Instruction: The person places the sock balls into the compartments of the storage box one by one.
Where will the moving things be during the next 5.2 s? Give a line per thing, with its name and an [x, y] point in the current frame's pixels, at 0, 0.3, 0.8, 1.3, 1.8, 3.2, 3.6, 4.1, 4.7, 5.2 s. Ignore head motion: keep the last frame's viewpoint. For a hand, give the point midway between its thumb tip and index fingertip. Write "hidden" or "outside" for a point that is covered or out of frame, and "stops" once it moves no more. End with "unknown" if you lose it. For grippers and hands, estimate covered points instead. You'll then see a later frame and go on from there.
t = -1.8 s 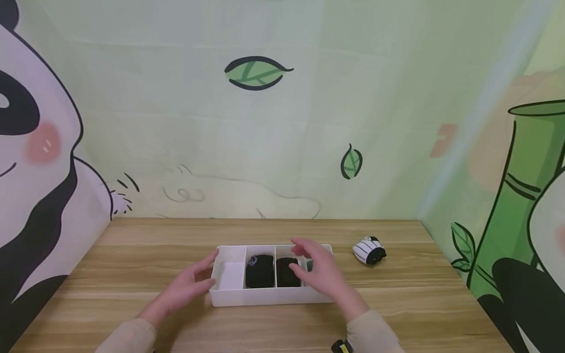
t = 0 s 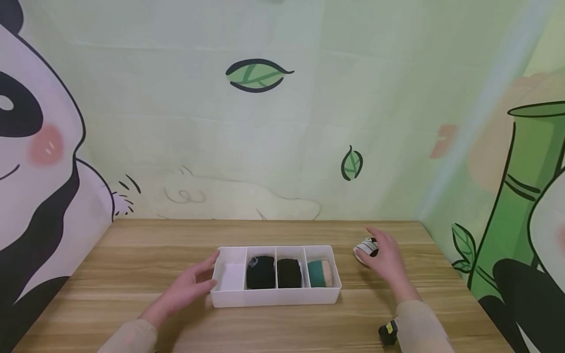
black and white striped sock ball: [368, 251] [368, 251] [367, 249] [367, 250] [367, 251] [366, 251] [360, 245] [345, 245] [324, 250] [303, 256]
right hand: [353, 233] [354, 234] [355, 238] [356, 242] [356, 242] [356, 241] [350, 237] [335, 238] [315, 241] [295, 246]

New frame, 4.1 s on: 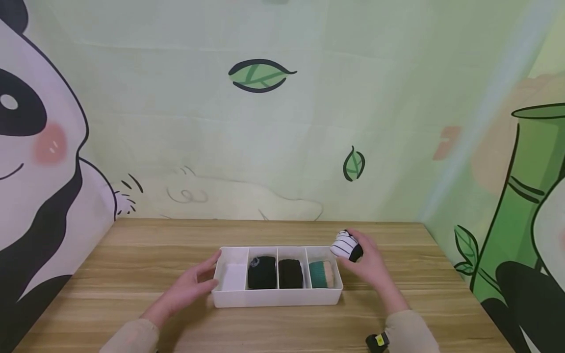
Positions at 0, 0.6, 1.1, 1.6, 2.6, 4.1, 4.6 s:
black and white striped sock ball: [347, 246] [326, 251] [305, 256] [287, 260] [258, 268] [231, 267] [231, 270]
right hand: [336, 238] [316, 242] [297, 247] [280, 251] [252, 259] [229, 258] [230, 258]

